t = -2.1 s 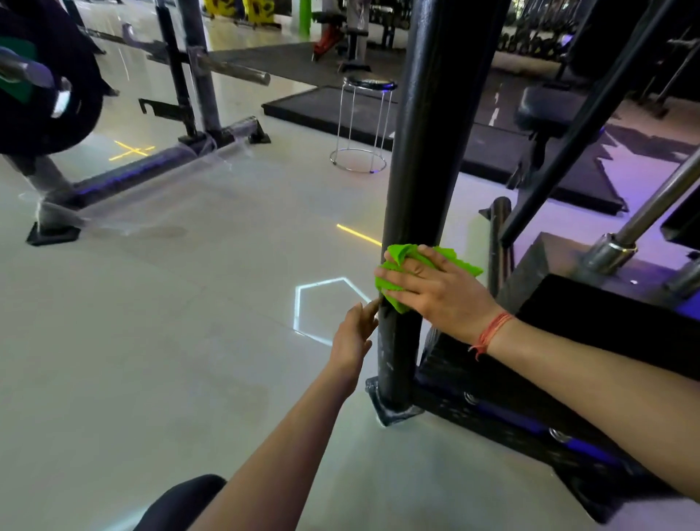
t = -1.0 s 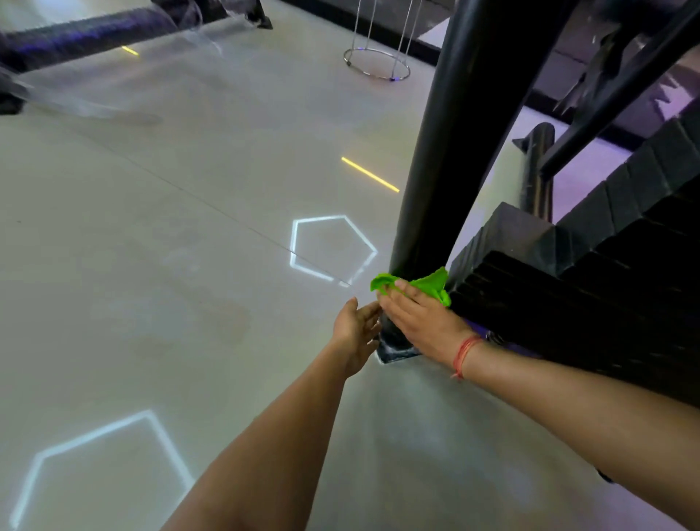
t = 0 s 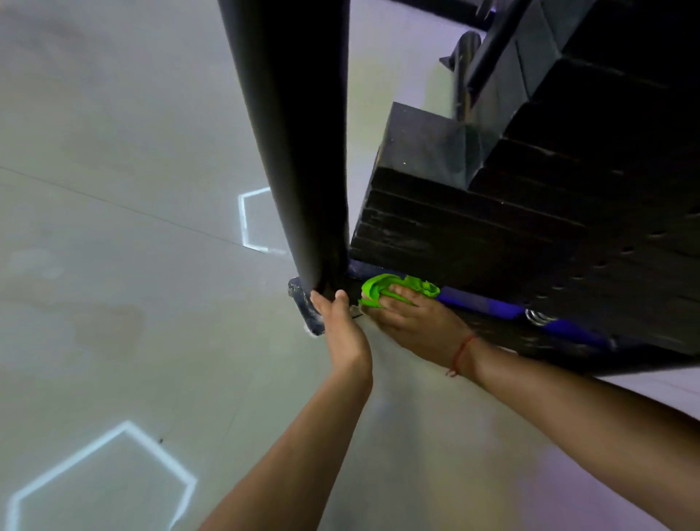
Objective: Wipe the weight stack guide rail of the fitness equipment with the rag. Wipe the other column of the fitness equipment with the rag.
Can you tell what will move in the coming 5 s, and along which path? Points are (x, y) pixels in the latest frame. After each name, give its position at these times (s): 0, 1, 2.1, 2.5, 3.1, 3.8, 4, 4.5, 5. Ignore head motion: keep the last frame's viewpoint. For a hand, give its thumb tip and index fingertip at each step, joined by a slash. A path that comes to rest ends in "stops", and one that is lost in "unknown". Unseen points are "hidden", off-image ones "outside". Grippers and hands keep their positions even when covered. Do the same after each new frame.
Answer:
green cleaning rag: (394, 288) (481, 345) (552, 337) (541, 347) (527, 359) (348, 371) (223, 397) hidden hidden
left hand: (340, 294)/(317, 288) (418, 348)/(429, 330) (446, 357)/(483, 332) (467, 361)/(507, 330) (463, 357)/(489, 318) (325, 346)/(334, 349) (147, 316)/(152, 313) unknown
right hand: (391, 319)/(369, 301) (481, 341)/(491, 336) (564, 331)/(581, 339) unknown

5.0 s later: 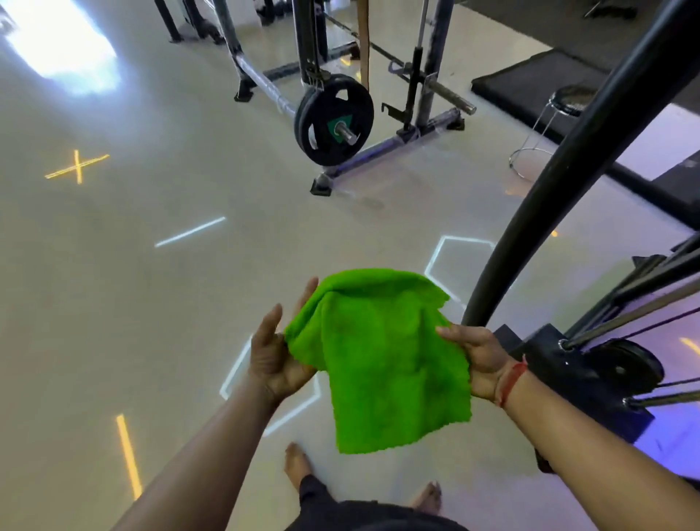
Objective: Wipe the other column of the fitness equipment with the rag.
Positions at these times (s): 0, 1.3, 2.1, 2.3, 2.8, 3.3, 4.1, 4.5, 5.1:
green cleaning rag: (385, 356) (335, 185) (373, 98) (413, 73) (520, 44) (591, 73) (551, 86) (532, 92) (590, 51)
left hand: (299, 306)/(335, 294) (306, 154)/(338, 180) (376, 83)/(393, 68) (400, 67)/(410, 58) (518, 21)/(536, 15) (590, 65)/(596, 66) (582, 96)/(552, 115) (556, 88)/(557, 99) (619, 36)/(610, 24)
right hand: (435, 342)/(402, 324) (348, 162)/(340, 161) (404, 102)/(387, 77) (440, 91)/(427, 64) (543, 57)/(548, 27) (617, 56)/(622, 49) (585, 50)/(588, 60) (552, 84)/(551, 97) (582, 84)/(595, 49)

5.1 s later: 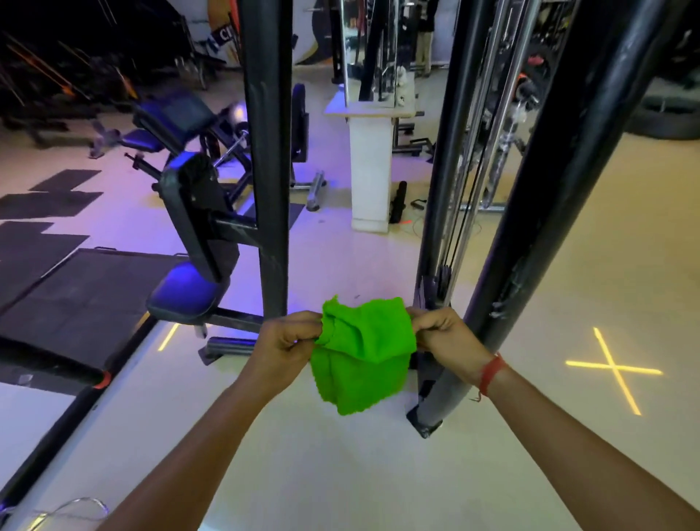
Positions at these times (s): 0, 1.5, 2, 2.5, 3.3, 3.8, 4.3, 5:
green cleaning rag: (363, 353) (356, 340) (462, 151) hidden hidden hidden hidden hidden
left hand: (309, 339)/(333, 341) (344, 317)/(343, 314) (389, 131)/(410, 130) unknown
right hand: (408, 340)/(389, 335) (347, 326)/(354, 314) (516, 101)/(462, 115) unknown

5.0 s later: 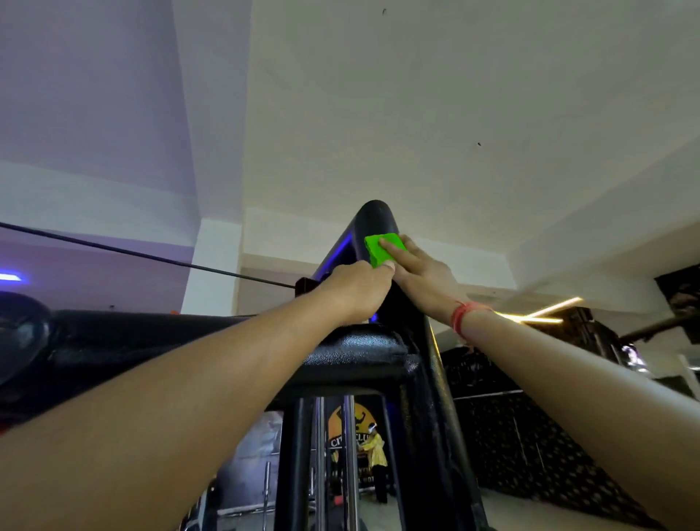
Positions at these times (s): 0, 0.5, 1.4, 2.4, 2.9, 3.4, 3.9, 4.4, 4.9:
green cleaning rag: (384, 250) (401, 310) (425, 380) outside outside outside outside outside outside
left hand: (396, 263)/(376, 279) (411, 394)/(403, 350) (405, 476)/(403, 436) outside outside outside outside outside outside
right hand: (387, 262)/(382, 238) (406, 320)/(397, 291) (427, 400)/(422, 357) outside outside outside outside outside outside

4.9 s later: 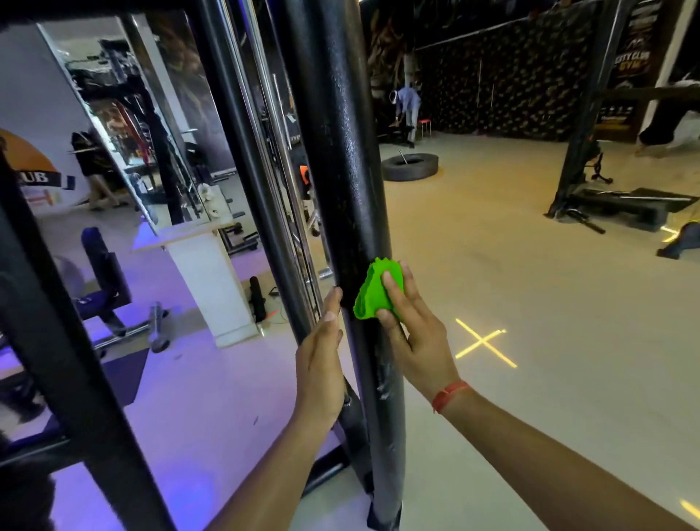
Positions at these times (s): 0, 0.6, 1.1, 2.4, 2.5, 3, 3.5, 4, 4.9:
green cleaning rag: (378, 289) (383, 347) (387, 376) (391, 414) (389, 408) (389, 428) (391, 463) (391, 462) (397, 503)
left hand: (335, 313)/(341, 288) (352, 363)/(357, 343) (353, 376)/(358, 356) (374, 441)/(376, 419) (377, 448)/(377, 421) (375, 472)/(373, 440) (363, 478)/(377, 465) (365, 487)/(374, 468) (374, 511)/(375, 491)
right hand: (382, 310)/(386, 270) (391, 364)/(392, 337) (394, 401)/(391, 374) (398, 418)/(396, 407) (396, 412)/(395, 401) (393, 440)/(394, 420) (397, 468)/(387, 457) (396, 469)/(395, 455) (395, 513)/(407, 494)

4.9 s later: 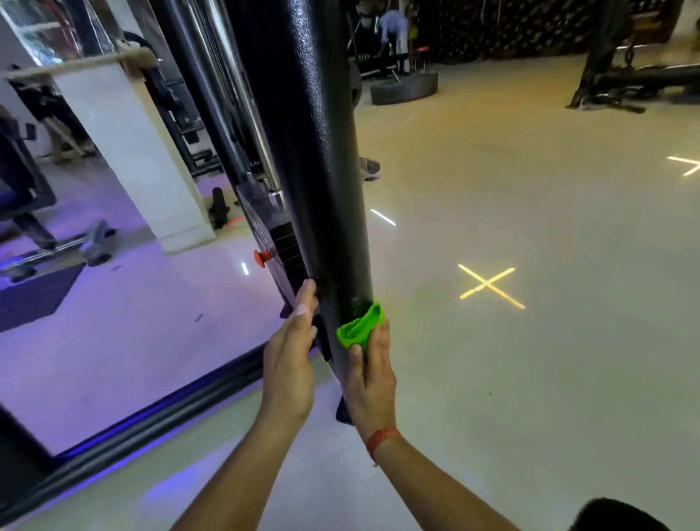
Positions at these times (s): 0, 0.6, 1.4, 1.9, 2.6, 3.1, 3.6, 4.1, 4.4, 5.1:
green cleaning rag: (361, 326) (359, 337) (368, 390) (370, 395) (361, 426) (330, 379) (337, 364) (336, 375) (322, 367) (314, 359)
left hand: (302, 308)/(308, 281) (314, 333)/(321, 314) (323, 367)/(332, 361) (327, 376)/(334, 373) (321, 367)/(335, 365) (306, 421)/(335, 416) (323, 402)/(344, 400) (322, 390)/(343, 386) (321, 382)/(338, 380) (308, 369)/(336, 366)
right hand: (358, 343)/(380, 311) (350, 351)/(375, 322) (382, 379)/(366, 384) (379, 390)/(367, 384) (374, 402)/(361, 410) (323, 414)/(320, 396) (325, 399)/(323, 369) (327, 408)/(314, 377) (327, 382)/(320, 353) (313, 381)/(304, 351)

